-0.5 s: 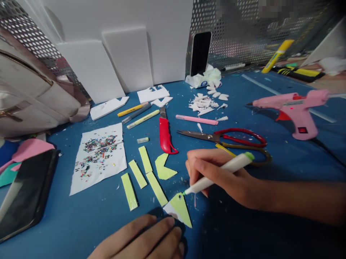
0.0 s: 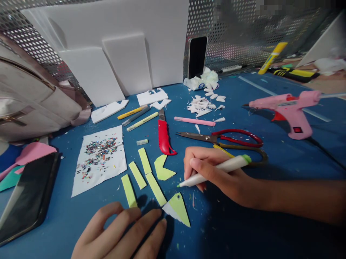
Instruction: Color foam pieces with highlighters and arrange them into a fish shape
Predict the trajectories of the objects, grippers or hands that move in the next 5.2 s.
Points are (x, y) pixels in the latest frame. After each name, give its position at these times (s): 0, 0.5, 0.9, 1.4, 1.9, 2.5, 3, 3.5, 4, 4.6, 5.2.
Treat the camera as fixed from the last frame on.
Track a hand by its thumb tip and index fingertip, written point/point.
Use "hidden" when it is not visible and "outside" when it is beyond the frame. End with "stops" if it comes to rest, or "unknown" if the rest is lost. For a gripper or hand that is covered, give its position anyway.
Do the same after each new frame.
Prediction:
white highlighter with green end: (215, 171) (214, 172) (209, 175) (211, 178) (206, 184) (212, 188) (219, 201) (222, 206) (222, 208) (222, 209) (219, 201)
green and white triangular foam piece: (177, 208) (181, 207) (184, 206) (184, 204) (184, 212) (185, 223) (186, 223) (186, 220) (187, 218) stops
right hand: (188, 160)/(192, 184) (185, 163)/(192, 185) (179, 185)/(180, 179) (189, 179)/(189, 190) (174, 189)/(197, 194) (181, 192)/(206, 198) (187, 200)/(211, 202) (188, 212)/(212, 207) (192, 220)/(215, 209) (191, 214)/(216, 209) (190, 215)/(215, 210)

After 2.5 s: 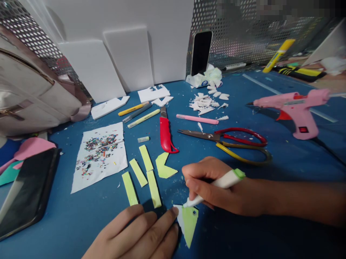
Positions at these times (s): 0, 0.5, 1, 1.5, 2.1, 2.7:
white highlighter with green end: (216, 187) (224, 200) (227, 206) (228, 208) (227, 209) (224, 200)
right hand: (184, 191)/(209, 198) (190, 200)/(216, 202) (192, 212)/(217, 207) (195, 219)/(220, 209) (195, 214)/(221, 209) (194, 215)/(220, 210)

